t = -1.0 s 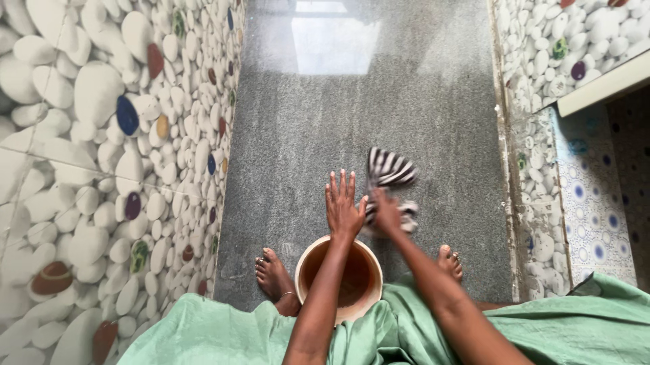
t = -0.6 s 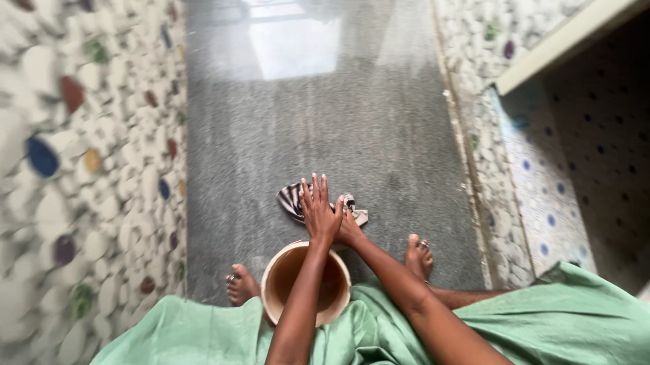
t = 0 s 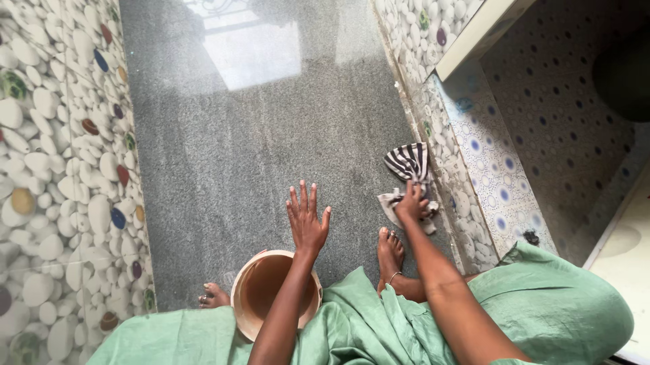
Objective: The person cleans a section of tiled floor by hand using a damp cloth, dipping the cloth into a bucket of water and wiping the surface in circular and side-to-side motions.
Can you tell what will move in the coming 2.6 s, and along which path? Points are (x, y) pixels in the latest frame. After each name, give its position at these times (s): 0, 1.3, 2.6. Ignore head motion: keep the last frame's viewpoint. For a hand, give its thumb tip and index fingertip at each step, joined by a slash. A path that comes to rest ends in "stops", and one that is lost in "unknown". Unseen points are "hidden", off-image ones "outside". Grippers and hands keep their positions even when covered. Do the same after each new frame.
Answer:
black and white striped cloth: (410, 180) (317, 181) (304, 200)
left hand: (328, 209)/(312, 186) (268, 185)/(264, 176) (292, 230)/(274, 196)
right hand: (405, 205)/(409, 179) (355, 185)/(354, 179) (320, 239)/(311, 202)

